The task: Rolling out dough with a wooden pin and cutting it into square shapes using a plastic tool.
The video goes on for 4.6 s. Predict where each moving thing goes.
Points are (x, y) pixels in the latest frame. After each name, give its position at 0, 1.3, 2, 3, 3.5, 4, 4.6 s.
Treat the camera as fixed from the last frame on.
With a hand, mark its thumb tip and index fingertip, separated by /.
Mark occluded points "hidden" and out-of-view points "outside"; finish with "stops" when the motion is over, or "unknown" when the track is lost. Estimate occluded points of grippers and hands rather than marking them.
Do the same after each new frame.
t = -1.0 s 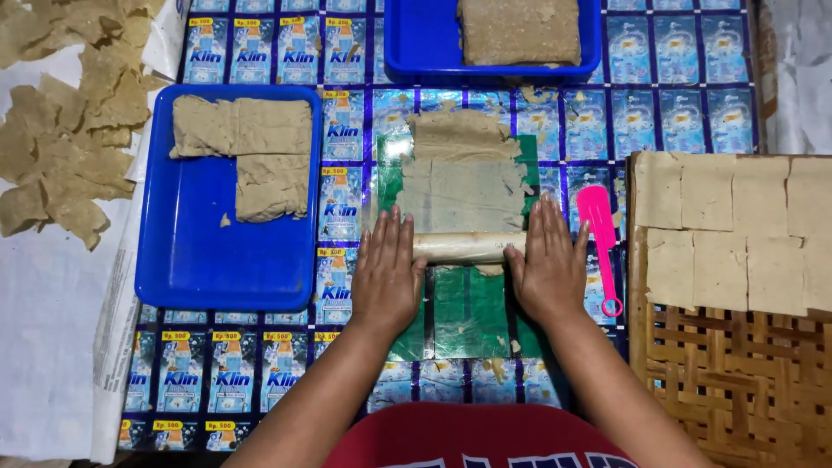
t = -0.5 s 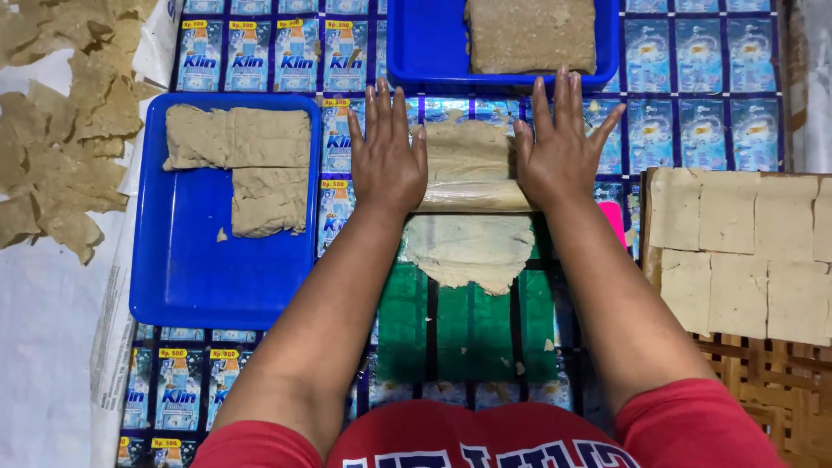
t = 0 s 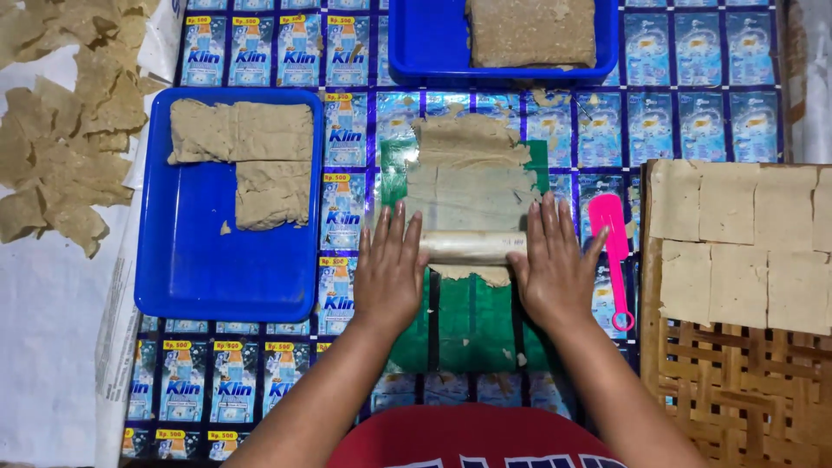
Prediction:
wooden rolling pin: (473, 247) (475, 233) (398, 187) (356, 204) stops
pink plastic spatula: (614, 254) (614, 254) (608, 235) (526, 265) (524, 231) (522, 199) (457, 270)
left hand: (423, 254)/(413, 212) (432, 259)/(425, 216) (402, 259)/(370, 229) (462, 301)/(470, 263) (462, 299)/(469, 263) (452, 294)/(457, 259) (439, 296)/(442, 264)
right hand: (512, 251)/(534, 204) (516, 245)/(529, 201) (609, 262)/(621, 253) (522, 288)/(537, 283) (521, 252)/(536, 247) (517, 217)/(532, 218) (456, 292)/(472, 284)

